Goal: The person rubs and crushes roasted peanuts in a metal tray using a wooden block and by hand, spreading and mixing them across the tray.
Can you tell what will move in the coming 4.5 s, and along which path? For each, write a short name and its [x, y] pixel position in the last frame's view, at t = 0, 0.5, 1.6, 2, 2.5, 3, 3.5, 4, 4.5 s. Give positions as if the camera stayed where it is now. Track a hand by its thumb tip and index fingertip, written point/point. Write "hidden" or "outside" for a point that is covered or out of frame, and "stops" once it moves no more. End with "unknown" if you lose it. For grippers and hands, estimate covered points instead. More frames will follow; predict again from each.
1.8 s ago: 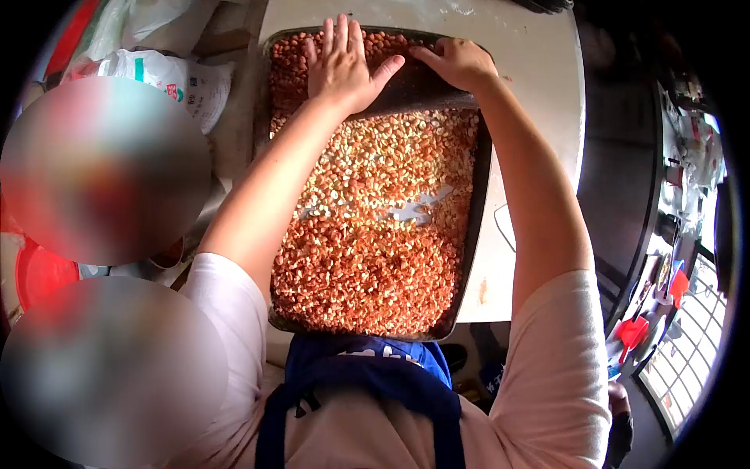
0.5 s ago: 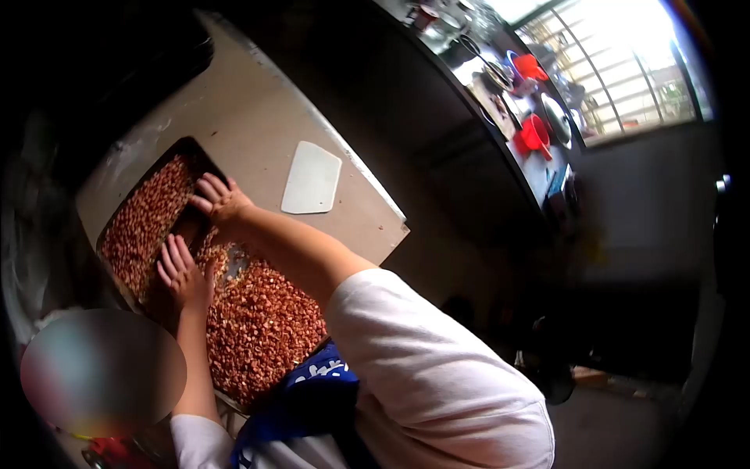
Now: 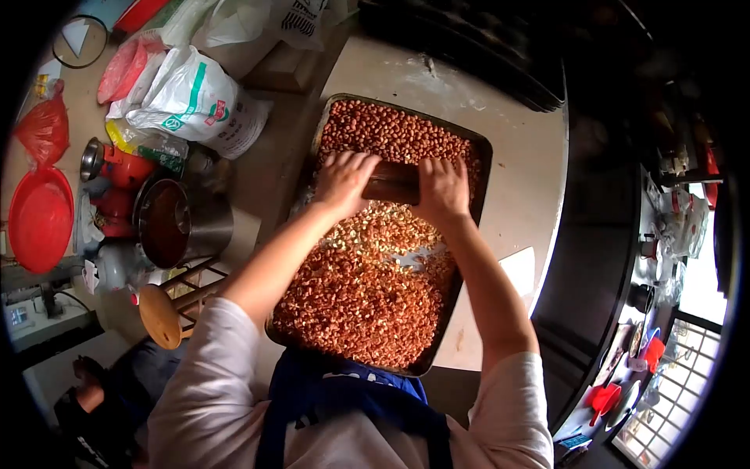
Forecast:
dark wooden rolling block: [393, 183] [369, 141] [397, 169] [407, 194] [423, 155] [426, 172] [409, 231] [375, 288] [359, 223]
left hand: [364, 196]/[376, 157] [363, 114]/[338, 81] [402, 184]/[389, 134] [367, 196]/[390, 165] [422, 125]/[398, 84] [428, 182]/[413, 133] [374, 257]/[391, 209] [345, 305]/[367, 270] [321, 252]/[325, 205]
right hand: [420, 202]/[425, 167] [381, 113]/[415, 84] [403, 174]/[437, 156] [429, 215]/[438, 174] [444, 115]/[468, 103] [439, 160]/[458, 154] [466, 189]/[466, 179] [391, 206]/[395, 178] [319, 221]/[314, 196]

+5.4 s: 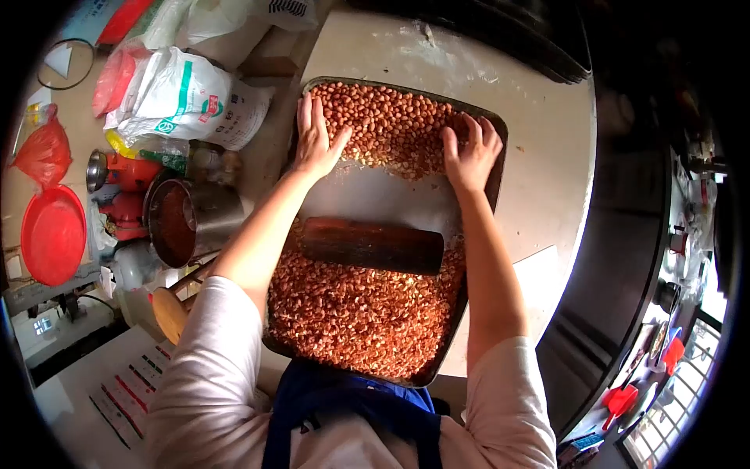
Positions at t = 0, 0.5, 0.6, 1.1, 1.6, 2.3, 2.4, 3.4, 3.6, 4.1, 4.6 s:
dark wooden rolling block: [373, 245] [373, 245] [373, 245] [373, 245] [373, 245] [373, 245] [373, 245] [345, 228] [331, 267] [334, 265] [321, 243]
left hand: [351, 127]/[319, 91] [366, 150]/[359, 120] [375, 178]/[374, 140] [349, 107]/[330, 90] [373, 130]/[347, 98] [385, 169]/[367, 125] [379, 185]/[359, 137] [361, 203]/[345, 150] [343, 276]/[335, 224] [350, 268]/[348, 222] [338, 240]/[331, 193]
right hand: [447, 131]/[467, 115] [387, 156]/[415, 128] [376, 180]/[396, 144] [441, 123]/[454, 116] [408, 128]/[428, 111] [389, 140]/[408, 114] [413, 163]/[432, 136] [392, 194]/[417, 194] [371, 265]/[394, 238] [363, 266]/[390, 229] [352, 242]/[376, 201]

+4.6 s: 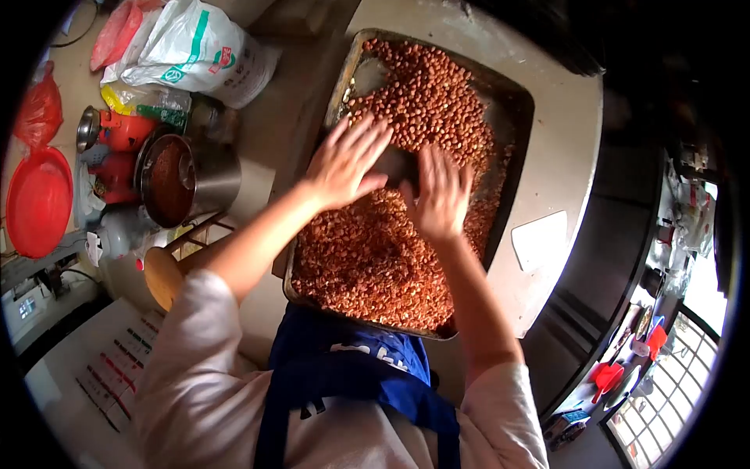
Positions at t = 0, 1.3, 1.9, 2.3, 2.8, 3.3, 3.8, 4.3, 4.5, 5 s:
dark wooden rolling block: [396, 168] [382, 160] [383, 140] [422, 189] [463, 135] [462, 118] [464, 133] [466, 152] [466, 115] [461, 140]
left hand: [389, 179]/[389, 130] [370, 191]/[369, 144] [379, 158]/[370, 108] [383, 193]/[401, 154] [458, 118]/[430, 69] [462, 87]/[433, 38] [470, 135]/[451, 87] [462, 191]/[450, 139] [468, 103]/[434, 49] [430, 153]/[449, 110]
right hand: [402, 182]/[427, 144] [392, 184]/[425, 148] [391, 165]/[421, 120] [438, 212]/[457, 170] [470, 108]/[492, 102] [476, 80]/[491, 87] [478, 124]/[493, 121] [487, 158]/[499, 141] [473, 81]/[485, 87] [482, 170]/[490, 126]

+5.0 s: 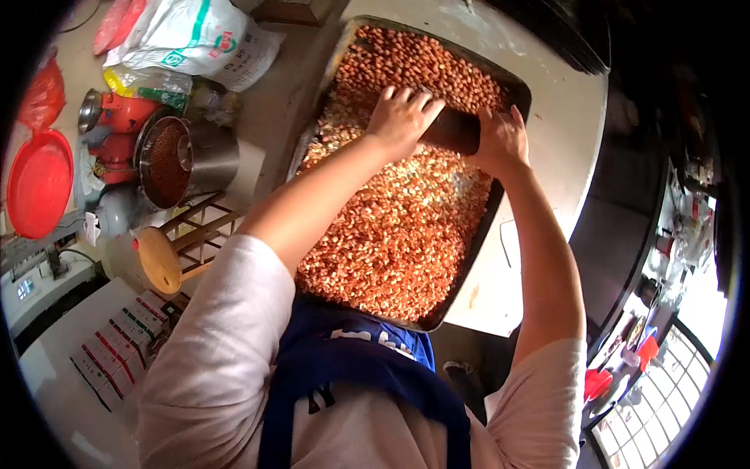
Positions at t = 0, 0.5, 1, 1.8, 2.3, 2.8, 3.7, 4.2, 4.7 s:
dark wooden rolling block: [448, 129] [390, 80] [378, 102] [406, 88] [450, 134] [471, 90] [454, 142] [407, 99] [400, 53]
left hand: [418, 141]/[439, 98] [387, 45]/outside [363, 127]/[357, 80] [414, 89]/[403, 38] [414, 161]/[433, 123] [469, 84]/[449, 35] [441, 206]/[437, 146] [375, 121]/[398, 77] [399, 30]/outside
right hand: [470, 161]/[482, 117] [414, 59]/[447, 30] [391, 136]/[412, 102] [425, 85]/[461, 76] [462, 166]/[482, 130] [477, 71]/[503, 59] [457, 181]/[491, 146] [431, 133]/[439, 90] [421, 33]/[468, 10]

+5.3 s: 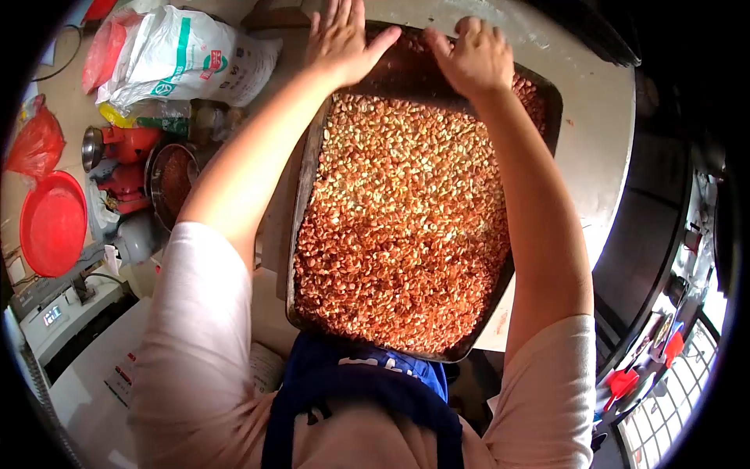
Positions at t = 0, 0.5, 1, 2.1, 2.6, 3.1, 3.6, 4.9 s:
dark wooden rolling block: [404, 75] [425, 110] [448, 183] [443, 166] [454, 215] [454, 215] [454, 215] [435, 241]
left hand: [399, 29]/outside [436, 110]/[410, 42] [410, 189]/[424, 127] [387, 190]/[383, 125] [394, 77]/[369, 37] [439, 124]/[428, 78] [408, 56]/[382, 35] [407, 149]/[381, 97]
right hand: [428, 33]/[469, 26] [440, 104]/[478, 85] [544, 152]/[535, 133] [350, 236]/[346, 209] [518, 100]/[528, 91] [452, 106]/[475, 80] [482, 87]/[500, 77] [449, 168]/[483, 127]

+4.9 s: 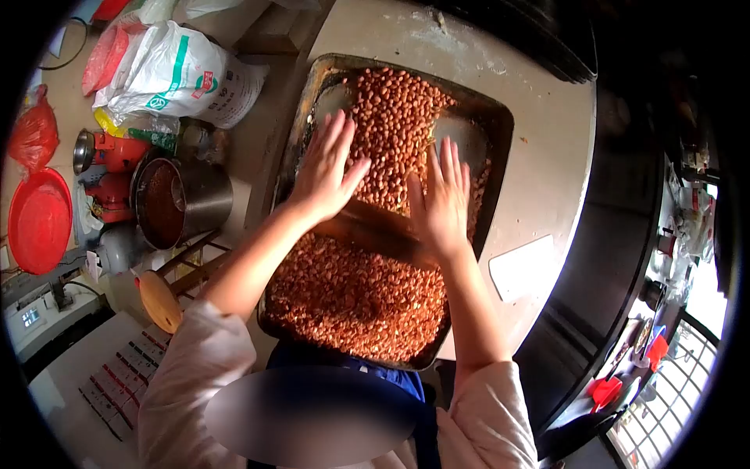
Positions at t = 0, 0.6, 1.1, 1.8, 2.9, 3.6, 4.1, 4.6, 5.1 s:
dark wooden rolling block: [377, 231] [355, 181] [353, 165] [332, 198] [339, 114] [398, 215] [420, 148] [397, 185] [405, 191]
left hand: [366, 166]/[345, 121] [375, 138]/[348, 92] [366, 108]/[336, 65] [335, 208]/[329, 163] [361, 96]/[334, 48] [401, 235]/[399, 184] [427, 148]/[399, 90] [295, 167]/[305, 154] [324, 166]/[329, 163]
right hand: [402, 181]/[433, 145] [403, 135]/[441, 116] [390, 114]/[422, 122] [367, 207]/[385, 165] [371, 93]/[408, 93] [421, 224]/[452, 188] [432, 133]/[465, 114] [430, 202]/[453, 153] [441, 202]/[454, 154]

